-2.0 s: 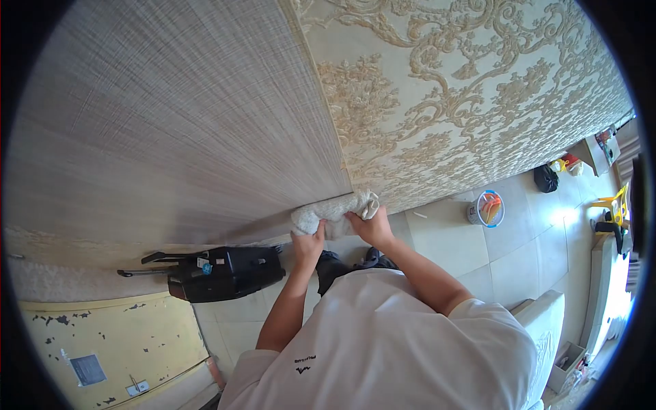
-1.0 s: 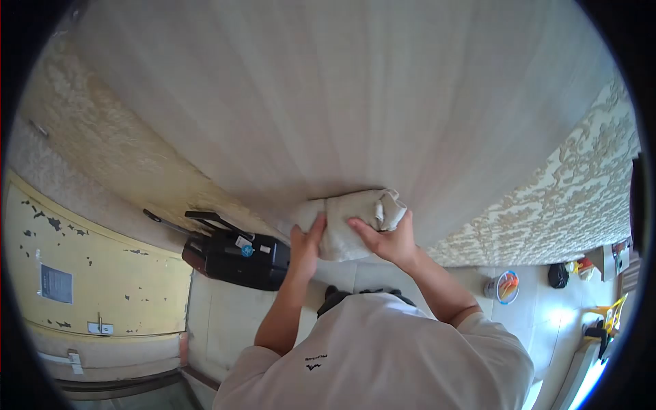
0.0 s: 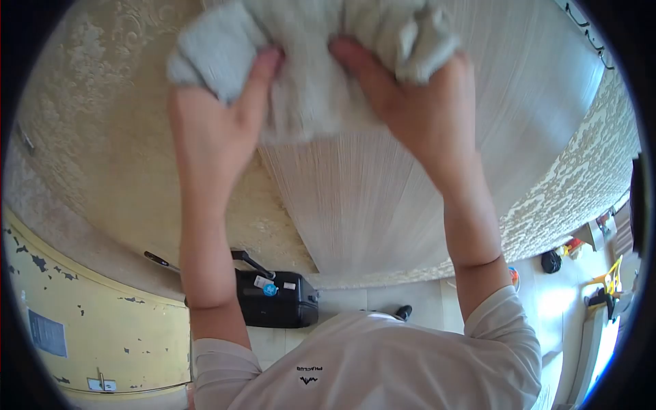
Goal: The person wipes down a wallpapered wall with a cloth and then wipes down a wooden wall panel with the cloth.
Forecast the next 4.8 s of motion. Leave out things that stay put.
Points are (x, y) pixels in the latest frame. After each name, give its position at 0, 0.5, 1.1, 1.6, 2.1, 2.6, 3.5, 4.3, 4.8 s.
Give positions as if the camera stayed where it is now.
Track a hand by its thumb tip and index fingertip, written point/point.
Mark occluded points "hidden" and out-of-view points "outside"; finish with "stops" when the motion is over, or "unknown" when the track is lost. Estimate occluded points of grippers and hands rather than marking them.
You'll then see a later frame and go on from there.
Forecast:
folded white cloth: (310, 61) (344, 247) (342, 265) (341, 248) (347, 278) (374, 238) (367, 276) (413, 252) (469, 248)
left hand: (275, 49)/(259, 49) (336, 251)/(332, 247) (330, 269)/(326, 271) (325, 250)/(317, 244) (336, 278)/(331, 284) (348, 238)/(341, 234) (357, 275)/(350, 277) (414, 267)/(414, 263) (465, 258)/(464, 257)
right hand: (338, 56)/(371, 50) (355, 250)/(363, 248) (353, 268)/(360, 267) (353, 249)/(357, 243) (355, 274)/(363, 279) (393, 238)/(403, 224) (379, 276)/(387, 276) (427, 257)/(433, 253) (482, 253)/(486, 249)

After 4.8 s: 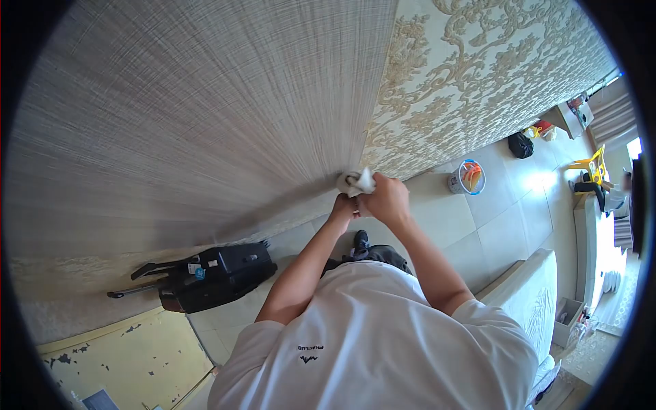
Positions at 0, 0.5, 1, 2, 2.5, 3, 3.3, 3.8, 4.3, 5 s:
folded white cloth: (356, 183) (367, 197) (240, 232) (229, 223) (300, 203) (325, 202) (320, 197) (326, 211) (243, 178) hidden
left hand: (360, 193)/(362, 190) (360, 201)/(350, 190) (223, 239)/(216, 237) (197, 243)/(199, 223) (283, 212)/(277, 204) (298, 204)/(300, 207) (285, 216)/(275, 202) (304, 217)/(304, 219) (174, 191)/(185, 172) unknown
right hand: (365, 195)/(375, 186) (380, 196)/(362, 192) (255, 228)/(250, 232) (264, 217)/(274, 185) (316, 201)/(320, 188) (337, 187)/(341, 180) (350, 182)/(350, 170) (345, 200)/(348, 195) (263, 154)/(272, 111) unknown

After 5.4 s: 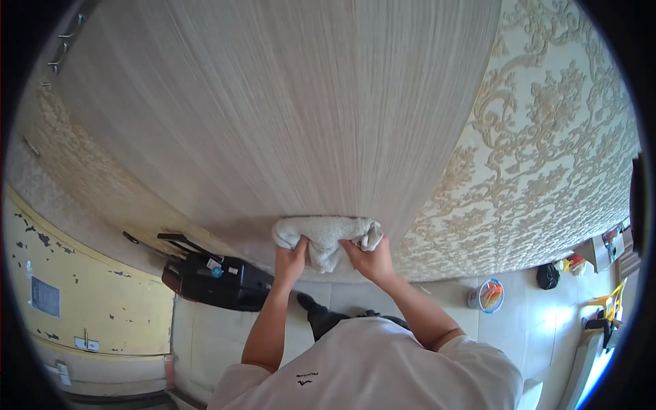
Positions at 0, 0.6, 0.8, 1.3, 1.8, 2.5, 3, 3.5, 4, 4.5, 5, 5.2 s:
folded white cloth: (326, 238) (359, 263) (373, 253) (373, 250) (364, 274) (365, 244) (363, 273) (361, 247) (355, 273) (310, 242) (320, 261) (325, 273)
left hand: (305, 234)/(302, 229) (338, 254)/(333, 263) (345, 246)/(343, 248) (355, 250)/(351, 245) (352, 269)/(351, 284) (345, 247)/(336, 236) (352, 273)/(345, 278) (350, 255)/(341, 245) (348, 273)/(341, 278) (296, 249)/(290, 240) (311, 262)/(306, 252) (314, 271)/(307, 280)
right hand: (343, 241)/(349, 234) (373, 257)/(378, 254) (392, 252)/(397, 244) (391, 252)/(394, 247) (378, 272)/(384, 272) (384, 245)/(389, 237) (375, 275)/(381, 270) (373, 252)/(381, 241) (363, 274)/(372, 269) (323, 246)/(331, 237) (328, 262)/(334, 253) (331, 274)/(339, 271)

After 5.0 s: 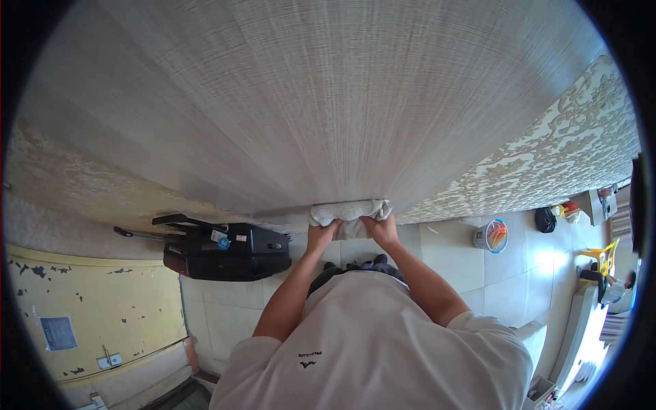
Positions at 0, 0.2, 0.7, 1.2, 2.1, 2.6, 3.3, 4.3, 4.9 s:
folded white cloth: (351, 216) (350, 227) (295, 220) (255, 207) (302, 206) (361, 206) (419, 198) (430, 176) (427, 210)
left hand: (340, 219)/(331, 208) (340, 228)/(330, 237) (274, 216)/(277, 216) (239, 212)/(234, 203) (279, 218)/(270, 200) (345, 212)/(339, 201) (391, 185)/(385, 180) (405, 180)/(388, 165) (413, 208)/(406, 211)
right hand: (361, 217)/(366, 206) (358, 228)/(364, 223) (305, 213)/(314, 212) (265, 212)/(273, 206) (320, 214)/(329, 201) (376, 212)/(381, 201) (445, 185)/(443, 177) (455, 184)/(459, 171) (445, 210)/(445, 205)

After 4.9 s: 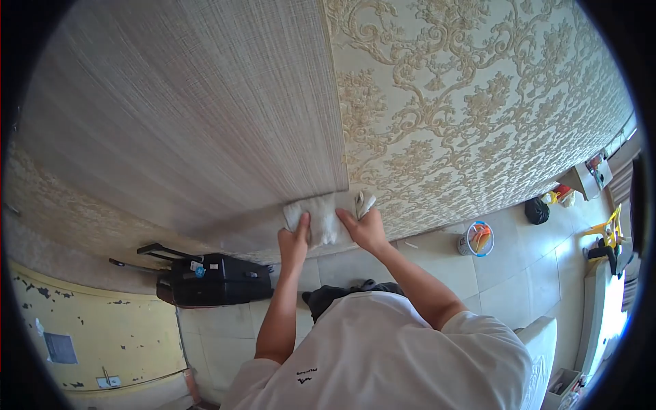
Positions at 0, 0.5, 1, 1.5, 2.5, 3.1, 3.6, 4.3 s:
folded white cloth: (325, 215) (332, 225) (292, 205) (280, 156) (150, 98) (301, 242) (295, 207) (325, 235)
left hand: (307, 214)/(309, 219) (317, 226)/(314, 231) (262, 200)/(271, 202) (239, 158)/(247, 153) (124, 116)/(130, 108) (288, 242)/(287, 248) (273, 212)/(278, 218) (307, 235)/(310, 245)
right hand: (340, 212)/(347, 208) (344, 225)/(353, 220) (311, 197)/(319, 184) (309, 148)/(317, 130) (161, 87)/(181, 63) (310, 240)/(321, 239) (316, 206)/(322, 196) (336, 232)/(343, 226)

